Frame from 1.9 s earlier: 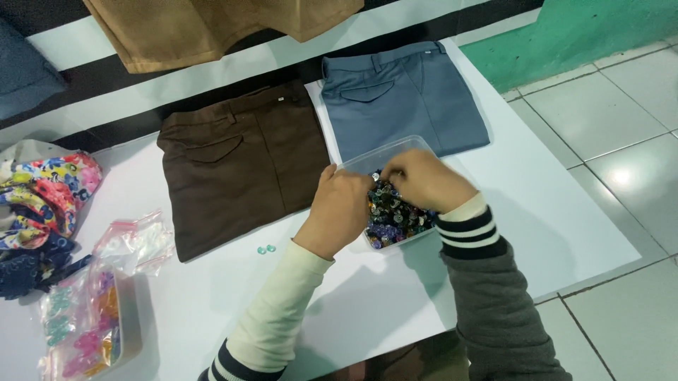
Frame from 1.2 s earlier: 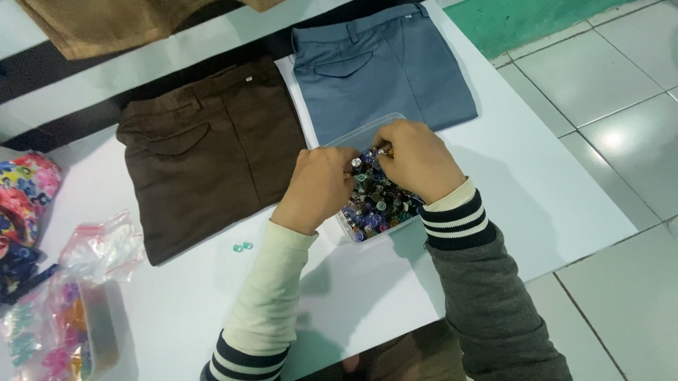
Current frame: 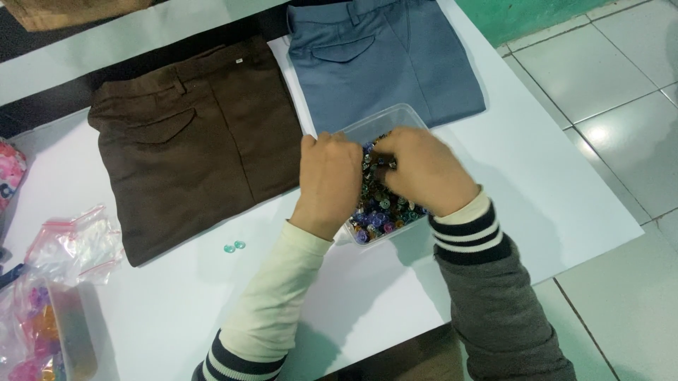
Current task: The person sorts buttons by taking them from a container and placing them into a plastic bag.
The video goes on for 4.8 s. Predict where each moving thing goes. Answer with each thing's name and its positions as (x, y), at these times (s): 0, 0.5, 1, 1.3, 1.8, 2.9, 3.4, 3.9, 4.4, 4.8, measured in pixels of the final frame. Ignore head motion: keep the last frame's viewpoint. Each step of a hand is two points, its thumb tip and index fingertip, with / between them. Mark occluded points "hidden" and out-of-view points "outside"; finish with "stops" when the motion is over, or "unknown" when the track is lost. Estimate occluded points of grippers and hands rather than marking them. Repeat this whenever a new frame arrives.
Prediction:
teal button: hidden hidden hidden hidden hidden hidden hidden (177, 287) (224, 298) (221, 293)
teal button: hidden hidden hidden hidden hidden hidden hidden (235, 263) (237, 291) (236, 289)
left hand: (342, 163)/(347, 160) (374, 160)/(376, 142) (346, 148)/(346, 136) (357, 152)/(358, 146) (350, 153)/(358, 142) (355, 166)/(360, 161) (357, 152)/(362, 139) (190, 284)/(181, 278) (226, 303)/(223, 298) (225, 303)/(222, 288)
right hand: (387, 171)/(375, 154) (393, 137)/(384, 143) (372, 185)/(369, 191) (394, 161)/(386, 168) (390, 171)/(386, 168) (394, 150)/(385, 142) (386, 142)/(371, 133) (240, 274)/(223, 275) (236, 298)/(229, 291) (238, 300)/(231, 285)

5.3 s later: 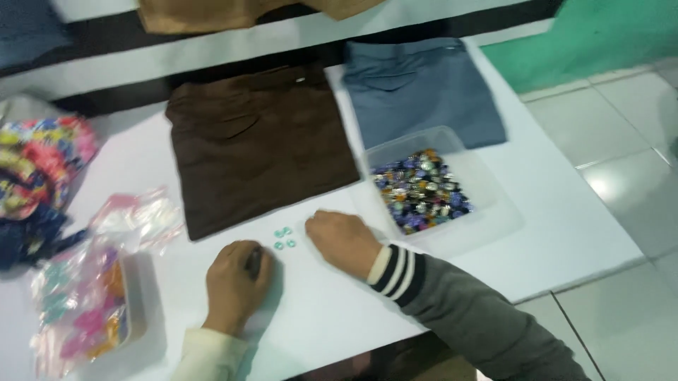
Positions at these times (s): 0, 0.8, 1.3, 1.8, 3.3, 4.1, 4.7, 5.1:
teal button: hidden hidden hidden hidden hidden (290, 234) (262, 296) (269, 294)
teal button: hidden hidden hidden hidden hidden (368, 202) (279, 291) (274, 293)
left hand: (264, 254)/(260, 252) (372, 197)/(375, 190) (385, 189)/(385, 184) (400, 190)/(399, 189) (404, 172)/(409, 167) (294, 233)/(293, 223) (271, 291)/(276, 284) (276, 288)/(278, 282)
right hand: (317, 233)/(317, 240) (434, 144)/(437, 130) (419, 178)/(403, 164) (437, 169)/(429, 161) (433, 172)/(424, 165) (359, 195)/(361, 189) (291, 284)/(286, 281) (283, 287)/(281, 284)

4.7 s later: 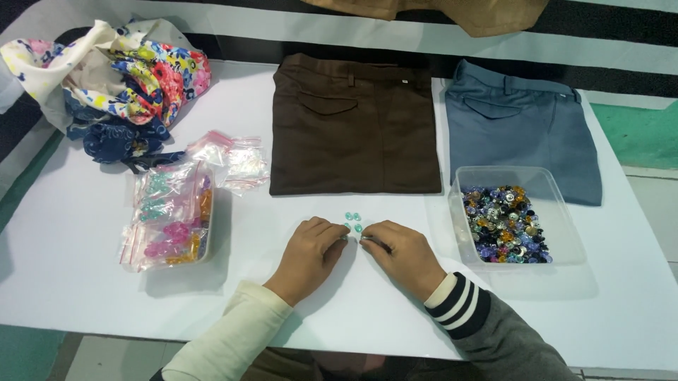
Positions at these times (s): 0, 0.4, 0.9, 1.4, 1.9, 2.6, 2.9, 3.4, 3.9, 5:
teal button: (345, 237) (350, 237) (330, 231) stops
teal button: (363, 238) (357, 237) (338, 232) stops
left hand: (342, 240)/(349, 235) (347, 239)/(351, 235) (349, 230)/(349, 227) (435, 216)/(442, 187) (462, 183)/(457, 190) (464, 173)/(469, 168) (452, 196)/(456, 192) (445, 206)/(449, 201) (483, 193)/(486, 188) (507, 175)/(512, 165)
right hand: (365, 240)/(360, 236) (358, 240)/(356, 237) (360, 240)/(378, 251) (473, 173)/(475, 151) (500, 190)/(488, 184) (467, 199)/(469, 207) (503, 194)/(502, 201) (494, 194)/(488, 200) (515, 197)/(500, 189) (523, 166)/(504, 169)

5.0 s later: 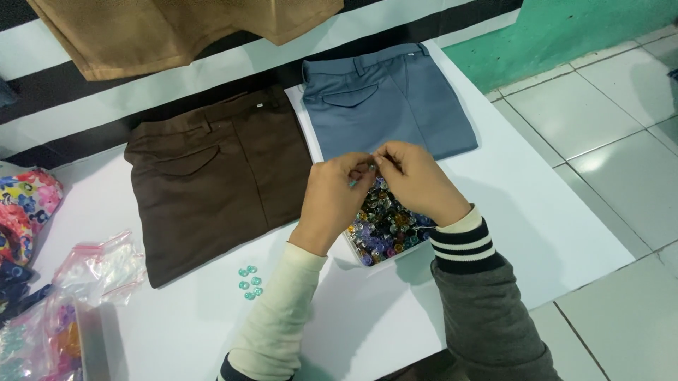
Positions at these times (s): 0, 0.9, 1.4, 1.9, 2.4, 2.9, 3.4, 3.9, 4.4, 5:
teal button: hidden hidden hidden hidden hidden (266, 217) (237, 338) (236, 343) (235, 348) (235, 348)
teal button: hidden hidden hidden hidden hidden (336, 195) (252, 330) (250, 343) stops
left hand: (371, 174)/(374, 161) (357, 178)/(361, 174) (365, 185)/(363, 185) (363, 196)/(362, 200) (359, 188)/(365, 188) (275, 218)/(271, 208) (239, 341)/(239, 332) (229, 336)/(217, 328) (131, 333)/(96, 315) (130, 304)/(132, 305)
right hand: (382, 158)/(371, 166) (403, 170)/(395, 172) (413, 178)/(413, 180) (397, 184)/(379, 176) (388, 185)/(376, 181) (333, 194)/(336, 185) (253, 329)/(251, 327) (252, 321)/(257, 312) (237, 306)/(233, 255) (251, 307)/(246, 260)

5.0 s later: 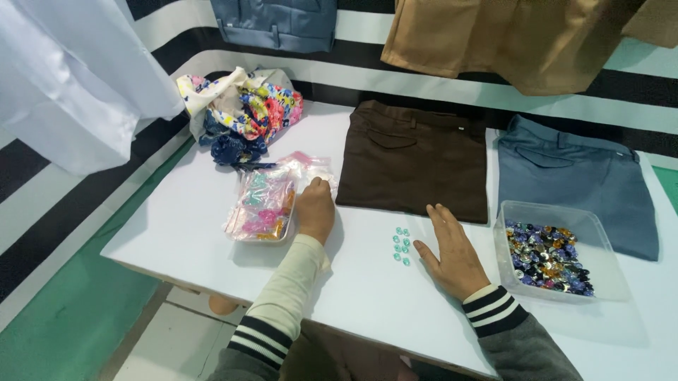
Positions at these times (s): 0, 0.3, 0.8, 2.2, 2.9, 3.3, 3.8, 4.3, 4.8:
teal button: (399, 231) (399, 231) (399, 231) (399, 231) (399, 231) (399, 231) (399, 231) (419, 220) (441, 209)
small clear zip bag: (319, 175) (372, 173) (415, 200) (420, 206) (419, 210) (412, 207) (391, 185) (405, 198) (420, 210)
left hand: (323, 193)/(326, 194) (371, 180)/(371, 181) (423, 202)/(418, 203) (414, 211)/(424, 199) (430, 223)/(431, 197) (424, 220)/(424, 206) (402, 188)/(404, 173) (409, 202)/(416, 182) (431, 220)/(426, 189)
right hand: (416, 241)/(428, 209) (423, 229)/(423, 216) (423, 206)/(423, 196) (429, 207)/(429, 204) (435, 209)/(441, 206) (421, 221)/(416, 214) (427, 219)/(422, 209) (413, 242)/(405, 235) (439, 208)/(436, 201)

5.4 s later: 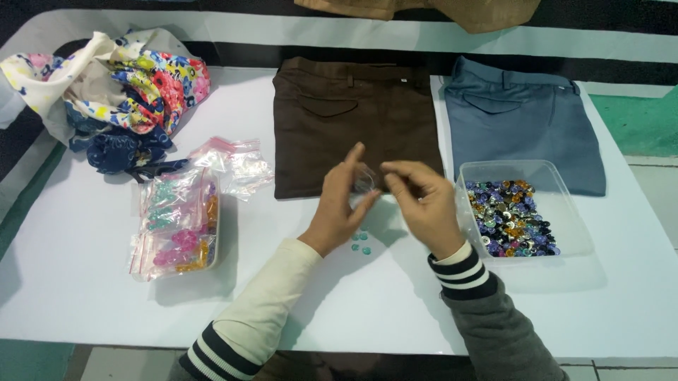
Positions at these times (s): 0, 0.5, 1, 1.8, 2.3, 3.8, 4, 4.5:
teal button: (367, 251) (367, 251) (367, 251) (367, 251) (367, 251) (395, 197) hidden hidden
small clear zip bag: (363, 182) (339, 173) (356, 192) (342, 180) (355, 193) (375, 205) (378, 206) (355, 188)
left hand: (377, 192)/(360, 147) (357, 180)/(333, 135) (369, 207)/(355, 153) (363, 192)/(338, 141) (368, 208)/(356, 153) (383, 216)/(375, 163) (386, 221)/(380, 166) (375, 195)/(350, 154)
right hand: (388, 174)/(380, 166) (371, 233)/(353, 221) (384, 218)/(374, 216) (376, 229)/(364, 220) (378, 228)/(370, 223) (395, 201)/(389, 193) (386, 202)/(378, 187) (360, 231)/(366, 195)

